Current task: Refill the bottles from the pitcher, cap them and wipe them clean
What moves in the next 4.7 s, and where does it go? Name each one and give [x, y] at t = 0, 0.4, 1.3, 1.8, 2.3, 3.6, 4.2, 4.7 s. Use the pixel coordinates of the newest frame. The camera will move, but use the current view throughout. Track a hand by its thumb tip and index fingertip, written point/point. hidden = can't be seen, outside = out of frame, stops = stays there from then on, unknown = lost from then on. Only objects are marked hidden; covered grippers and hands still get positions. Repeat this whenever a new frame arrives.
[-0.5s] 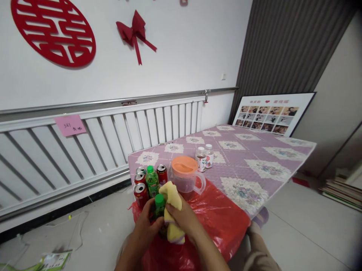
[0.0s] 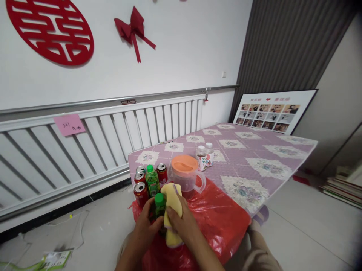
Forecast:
yellow cloth: [173, 212] [175, 225] [175, 219] [179, 233] [177, 223] [174, 213] [172, 211] [175, 219]
right hand: [168, 206]/[169, 191] [173, 209]/[169, 204] [176, 206]/[181, 191] [176, 212]/[172, 201] [174, 207]/[182, 190] [178, 221]/[170, 196] [177, 219]/[170, 193] [180, 224]/[174, 200]

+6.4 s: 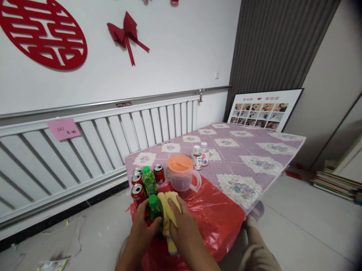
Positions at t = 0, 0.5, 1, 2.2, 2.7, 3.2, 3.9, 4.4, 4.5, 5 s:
yellow cloth: [169, 215] [169, 213] [172, 228] [171, 223] [167, 213] [172, 231] [168, 214] [171, 221] [170, 215] [173, 230]
right hand: [175, 223]/[168, 199] [175, 221]/[169, 196] [178, 232]/[171, 208] [176, 230]/[168, 206] [171, 219]/[164, 197] [179, 235]/[170, 212] [174, 222]/[165, 200] [177, 227]/[169, 206] [174, 222]/[167, 201] [180, 233]/[170, 213]

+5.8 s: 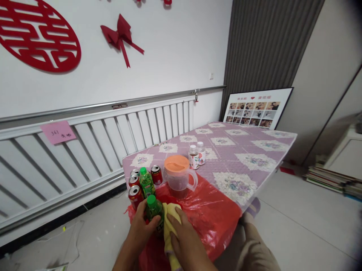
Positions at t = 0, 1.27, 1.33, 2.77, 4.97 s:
yellow cloth: [170, 230] [171, 230] [171, 229] [167, 215] [168, 223]
right hand: [176, 235]/[166, 214] [179, 233]/[167, 215] [178, 233]/[167, 214] [172, 221]/[162, 202] [171, 228]/[165, 209]

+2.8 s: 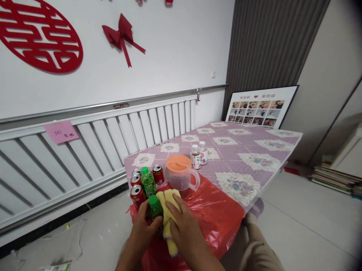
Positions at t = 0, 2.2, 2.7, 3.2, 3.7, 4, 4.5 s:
yellow cloth: [169, 215] [170, 224] [171, 232] [169, 217] [170, 219] [170, 225] [166, 227]
right hand: [174, 221]/[164, 202] [173, 228]/[167, 210] [178, 238]/[170, 218] [175, 222]/[166, 202] [176, 223]/[166, 204] [175, 227]/[166, 207] [170, 232]/[167, 209]

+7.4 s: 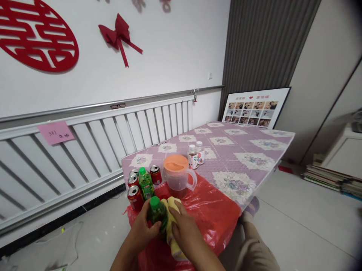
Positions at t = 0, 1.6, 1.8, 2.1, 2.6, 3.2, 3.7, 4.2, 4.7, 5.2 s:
yellow cloth: [172, 224] [166, 199] [171, 217] [171, 228] [172, 231] [171, 232] [170, 231] [168, 220] [168, 225] [169, 232]
left hand: [161, 222]/[155, 197] [160, 222]/[155, 197] [161, 223]/[156, 197] [159, 222]/[155, 198] [158, 222]/[155, 198] [160, 215]/[157, 204] [160, 215]/[157, 205] [160, 216]/[156, 204] [156, 216]/[150, 198] [152, 217]/[149, 202]
right hand: [178, 225]/[167, 206] [171, 208]/[159, 195] [173, 216]/[162, 202] [178, 229]/[167, 210] [178, 233]/[168, 214] [178, 235]/[168, 214] [177, 235]/[168, 214] [173, 226]/[166, 207] [174, 229]/[166, 209] [176, 235]/[164, 217]

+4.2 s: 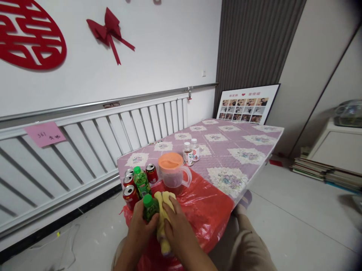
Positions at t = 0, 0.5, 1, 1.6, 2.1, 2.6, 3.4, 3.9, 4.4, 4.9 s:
green plastic bottle: [151, 209] [151, 210] [148, 212] [146, 212] [142, 209] [143, 213] [136, 213] [142, 218] [146, 215] [150, 213]
yellow cloth: [163, 217] [164, 221] [165, 228] [162, 223] [156, 222] [164, 231] [150, 223] [162, 229] [162, 228] [165, 222]
left hand: [155, 213]/[152, 201] [152, 213]/[146, 196] [148, 215]/[144, 200] [147, 215]/[143, 200] [147, 213]/[142, 199] [144, 212]/[139, 200] [143, 217]/[139, 202] [142, 220]/[137, 204] [151, 219]/[142, 205] [153, 219]/[145, 202]
right hand: [169, 222]/[162, 203] [169, 224]/[162, 205] [172, 230]/[160, 213] [167, 226]/[157, 209] [162, 228]/[153, 208] [170, 236]/[161, 218] [156, 230]/[147, 210] [170, 234]/[160, 217] [169, 234]/[160, 215] [172, 227]/[162, 206]

